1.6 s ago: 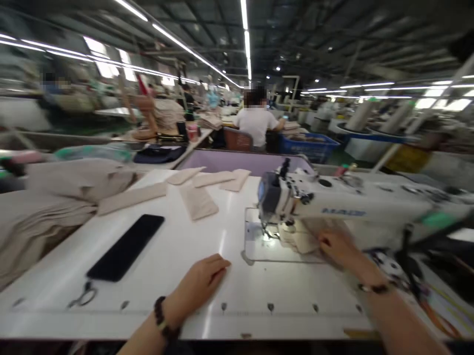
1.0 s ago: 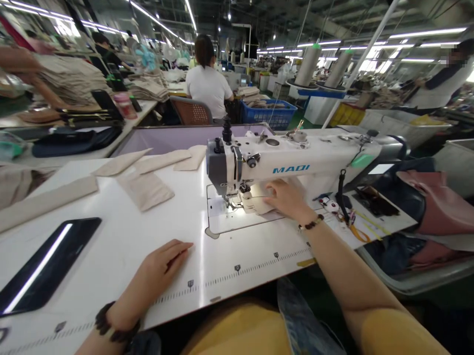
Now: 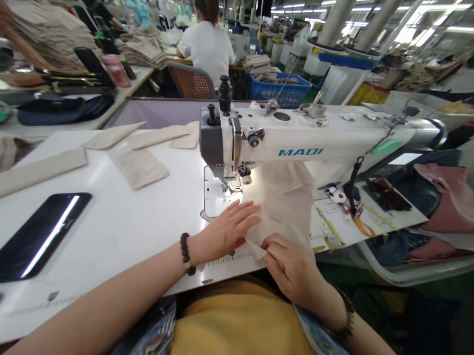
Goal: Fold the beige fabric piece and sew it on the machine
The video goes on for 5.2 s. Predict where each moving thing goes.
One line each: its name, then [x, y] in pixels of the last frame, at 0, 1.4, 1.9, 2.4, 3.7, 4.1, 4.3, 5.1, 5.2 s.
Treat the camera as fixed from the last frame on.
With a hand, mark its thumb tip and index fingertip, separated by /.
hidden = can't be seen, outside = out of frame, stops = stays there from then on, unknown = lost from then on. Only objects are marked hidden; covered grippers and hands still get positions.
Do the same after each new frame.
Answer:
beige fabric piece: [280, 219] [202, 232] [205, 232] [203, 233] [200, 235] [205, 235] stops
left hand: [245, 233]/[261, 222] [162, 244]/[166, 226] [164, 242]/[170, 234] [162, 241]/[170, 234] [166, 239]/[169, 233] [163, 240]/[169, 234] [164, 240]/[169, 234] [206, 236]/[204, 223] [206, 238]/[203, 220]
right hand: [266, 254]/[263, 264] [237, 228]/[231, 220] [236, 229]/[234, 224] [235, 227]/[233, 226] [239, 225]/[236, 226] [238, 225]/[236, 226] [237, 223]/[239, 222] [212, 249]/[207, 223] [214, 248]/[208, 224]

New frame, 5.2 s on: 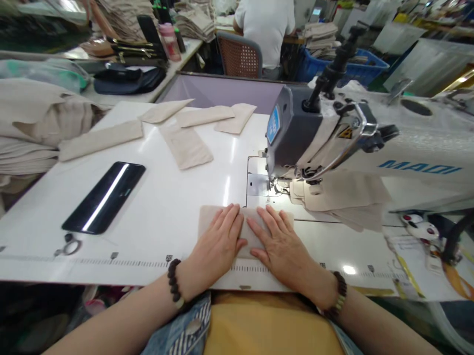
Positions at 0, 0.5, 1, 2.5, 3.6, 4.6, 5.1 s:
beige fabric piece: [245, 232] [229, 231] [250, 203] [257, 182] [254, 171] [226, 204] [231, 204]
left hand: [245, 236]/[243, 215] [214, 237]/[207, 208] [242, 205]/[248, 195] [264, 193]/[264, 187] [265, 199]/[265, 199] [271, 216]/[260, 207] [264, 220]/[263, 223]
right hand: [250, 248]/[247, 221] [253, 246]/[247, 221] [276, 224]/[264, 220] [280, 205]/[270, 201] [282, 204]/[270, 196] [283, 204]/[272, 197] [282, 217]/[275, 222]

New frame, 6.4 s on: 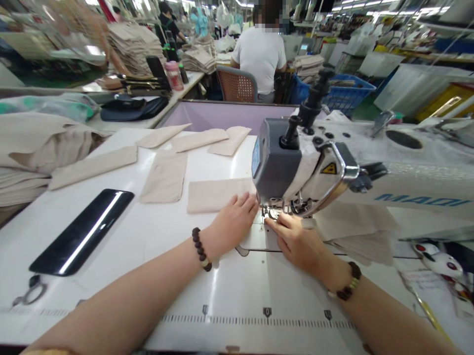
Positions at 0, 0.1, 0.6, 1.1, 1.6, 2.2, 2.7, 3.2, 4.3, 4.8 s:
beige fabric piece: [222, 195] [221, 195] [228, 217] [251, 216] [251, 207] [252, 205] [248, 200] [247, 191] [219, 226] [224, 230]
left hand: [255, 216]/[261, 210] [247, 211]/[251, 206] [206, 194]/[212, 178] [260, 239]/[257, 226] [259, 229]/[256, 216] [259, 225]/[256, 216] [258, 233]/[258, 233] [260, 220]/[260, 220] [263, 245]/[253, 239] [257, 254]/[256, 260]
right hand: [278, 232]/[265, 221] [278, 232]/[265, 221] [280, 231]/[266, 221] [282, 237]/[272, 238] [279, 236]/[267, 230] [280, 235]/[266, 228] [279, 237]/[267, 231] [280, 232]/[266, 221] [281, 234]/[267, 223] [279, 248]/[271, 251]

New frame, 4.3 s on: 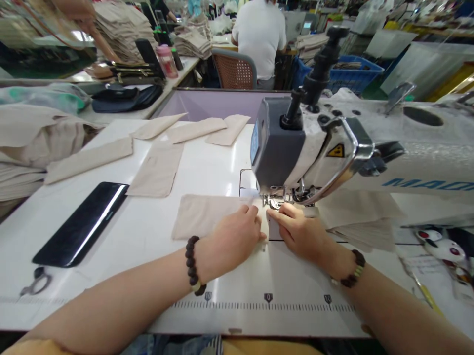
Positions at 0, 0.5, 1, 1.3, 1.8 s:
beige fabric piece: [218, 217] [224, 220] [223, 201] [222, 189] [222, 182]
left hand: [263, 234]/[253, 229] [257, 243]/[256, 249] [258, 217]/[264, 217] [259, 210]/[264, 206] [243, 207]/[247, 202]
right hand: [282, 223]/[267, 213] [279, 238]/[271, 240] [281, 223]/[267, 214] stops

